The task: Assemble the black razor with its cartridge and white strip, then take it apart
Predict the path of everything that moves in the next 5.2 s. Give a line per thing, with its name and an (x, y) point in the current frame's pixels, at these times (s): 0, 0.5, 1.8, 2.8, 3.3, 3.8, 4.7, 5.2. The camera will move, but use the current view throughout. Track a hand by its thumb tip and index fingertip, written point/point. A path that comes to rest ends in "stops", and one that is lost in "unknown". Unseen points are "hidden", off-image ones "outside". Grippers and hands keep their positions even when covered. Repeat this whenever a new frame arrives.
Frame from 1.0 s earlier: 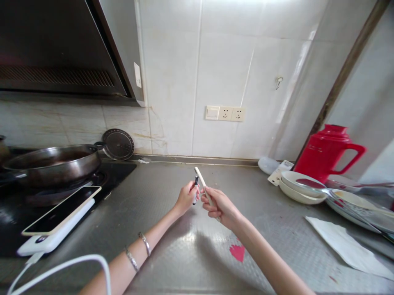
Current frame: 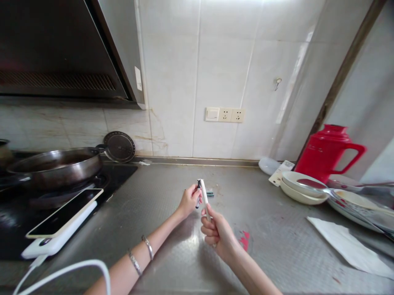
white toothbrush: (206, 202) (205, 202) (216, 183) (213, 184) (217, 183) (222, 184) (223, 180) (217, 179)
left hand: (201, 189)/(201, 192) (200, 188)/(200, 189) (200, 190)/(201, 193) (202, 192)/(204, 196) (203, 191)/(204, 195) (202, 191)/(203, 194) (200, 186)/(200, 188) (197, 183)/(197, 185)
right hand: (207, 200)/(205, 211) (207, 205)/(204, 210) (214, 179)/(221, 191) (214, 180)/(218, 190) (217, 181)/(223, 190) (219, 181)/(225, 191) (221, 178)/(221, 182) (216, 179)/(216, 187)

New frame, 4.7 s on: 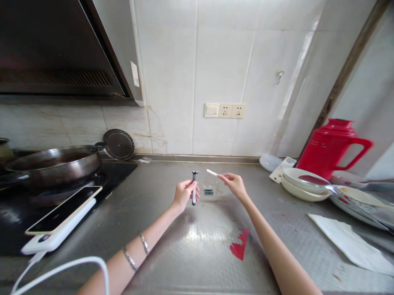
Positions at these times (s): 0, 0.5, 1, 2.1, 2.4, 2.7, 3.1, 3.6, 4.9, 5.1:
white toothbrush: (221, 177) (215, 176) (210, 186) (202, 204) stops
dark razor cartridge: (209, 190) (209, 190) (209, 190) (209, 190) (209, 190) (209, 190) (209, 190) (207, 190) (203, 175) (200, 177)
right hand: (219, 175)/(220, 179) (214, 176)/(214, 185) (208, 183)/(210, 191) (200, 197)/(204, 201) (210, 181)/(214, 187) (210, 184)/(209, 186) (210, 189)/(208, 192) (211, 189)/(210, 193) (206, 176)/(203, 177) (204, 177)/(202, 176)

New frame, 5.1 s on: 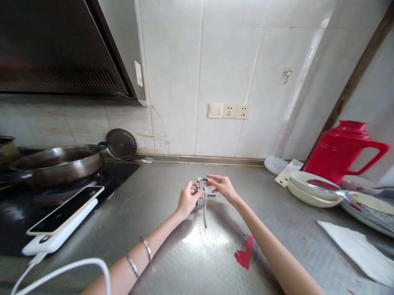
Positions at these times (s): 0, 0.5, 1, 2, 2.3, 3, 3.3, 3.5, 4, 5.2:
dark razor cartridge: (204, 179) (203, 178) (202, 178) (200, 178) (200, 180) (200, 180) (200, 179) (201, 176) (190, 172) (200, 188)
left hand: (204, 191)/(198, 188) (206, 193)/(204, 193) (207, 194)/(204, 195) (206, 194)/(203, 197) (206, 193)/(203, 198) (207, 192)/(204, 200) (206, 191)/(201, 192) (205, 189)/(197, 189) (194, 179)/(196, 181) (190, 182)/(193, 188)
right hand: (208, 180)/(206, 178) (207, 179)/(206, 178) (207, 178)/(205, 178) (205, 179)/(203, 180) (205, 180)/(202, 181) (205, 180)/(202, 181) (206, 179)/(202, 180) (208, 178)/(203, 177) (207, 181)/(205, 186) (201, 199)/(204, 203)

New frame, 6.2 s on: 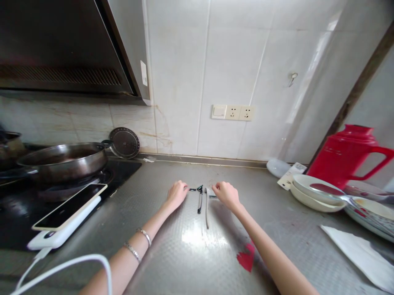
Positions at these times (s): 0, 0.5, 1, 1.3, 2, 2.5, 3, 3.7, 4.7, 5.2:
black and silver razor handle: (200, 201) (200, 201) (200, 201) (200, 201) (200, 201) (200, 201) (200, 201) (200, 201) (200, 198) (200, 192)
dark razor cartridge: (193, 189) (193, 189) (193, 189) (193, 188) (200, 190) (201, 193) (214, 190) stops
left hand: (188, 189)/(188, 189) (189, 189)/(190, 189) (190, 189)/(190, 190) (190, 187)/(190, 190) (196, 188)/(196, 192) (197, 191)/(197, 194) (193, 186)/(194, 191) (196, 188)/(195, 193) (203, 201)/(198, 204) (202, 196)/(198, 200)
right hand: (215, 186)/(217, 194) (227, 185)/(227, 191) (228, 185)/(228, 191) (227, 185)/(228, 191) (205, 193)/(203, 189) (205, 194)/(204, 193) (218, 191)/(218, 191) (217, 193)/(216, 193) (219, 190)/(218, 192) (214, 187)/(213, 191)

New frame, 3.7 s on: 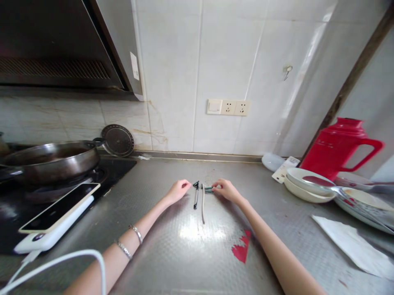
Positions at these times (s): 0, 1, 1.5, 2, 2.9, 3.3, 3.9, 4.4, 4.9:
black and silver razor handle: (196, 197) (196, 194) (196, 189) (203, 186) (255, 199) (256, 200) (263, 202) stops
white toothbrush: (203, 204) (203, 204) (203, 204) (203, 204) (203, 204) (204, 202) (224, 196) (242, 198) (278, 202)
dark razor cartridge: (196, 184) (196, 183) (196, 177) (203, 174) (245, 185) stops
left hand: (191, 184)/(191, 189) (199, 197)/(194, 200) (198, 191)/(194, 196) (205, 192)/(201, 193) (208, 201)/(200, 204) (202, 203)/(200, 205) (219, 202)/(216, 201) (229, 205)/(221, 204) (205, 193)/(203, 183)
right hand: (213, 188)/(213, 188) (215, 185)/(214, 187) (210, 182)/(209, 186) (202, 185)/(203, 183) (251, 192)/(251, 195) (253, 192)/(252, 194) (221, 186)/(219, 190) (233, 185)/(232, 189) (263, 191)/(267, 198)

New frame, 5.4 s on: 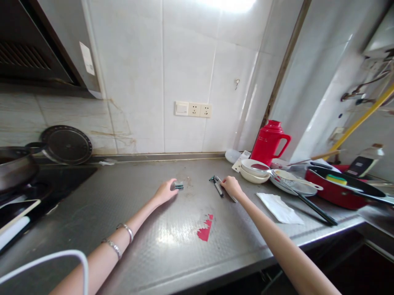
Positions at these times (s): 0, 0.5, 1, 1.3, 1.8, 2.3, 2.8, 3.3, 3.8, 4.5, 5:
dark razor cartridge: (179, 185) (179, 185) (188, 186) (199, 191) (229, 183) stops
clear plastic cartridge case: (178, 186) (178, 185) (186, 186) (199, 190) (229, 183) stops
left hand: (177, 190)/(177, 180) (176, 189)/(177, 180) (186, 192)/(188, 181) (197, 199)/(199, 183) (178, 185)/(178, 181) (172, 186)/(173, 185) (158, 183)/(162, 181) (124, 189)/(130, 185) (124, 193)/(123, 188) stops
right hand: (222, 184)/(223, 185) (224, 181)/(227, 185) (217, 185)/(214, 182) (203, 200)/(198, 185) (231, 189)/(227, 179) (235, 188)/(229, 180) (229, 180)/(226, 172) (196, 185)/(193, 181) (194, 187)/(193, 184) (196, 186)/(193, 184) (197, 186)/(194, 183)

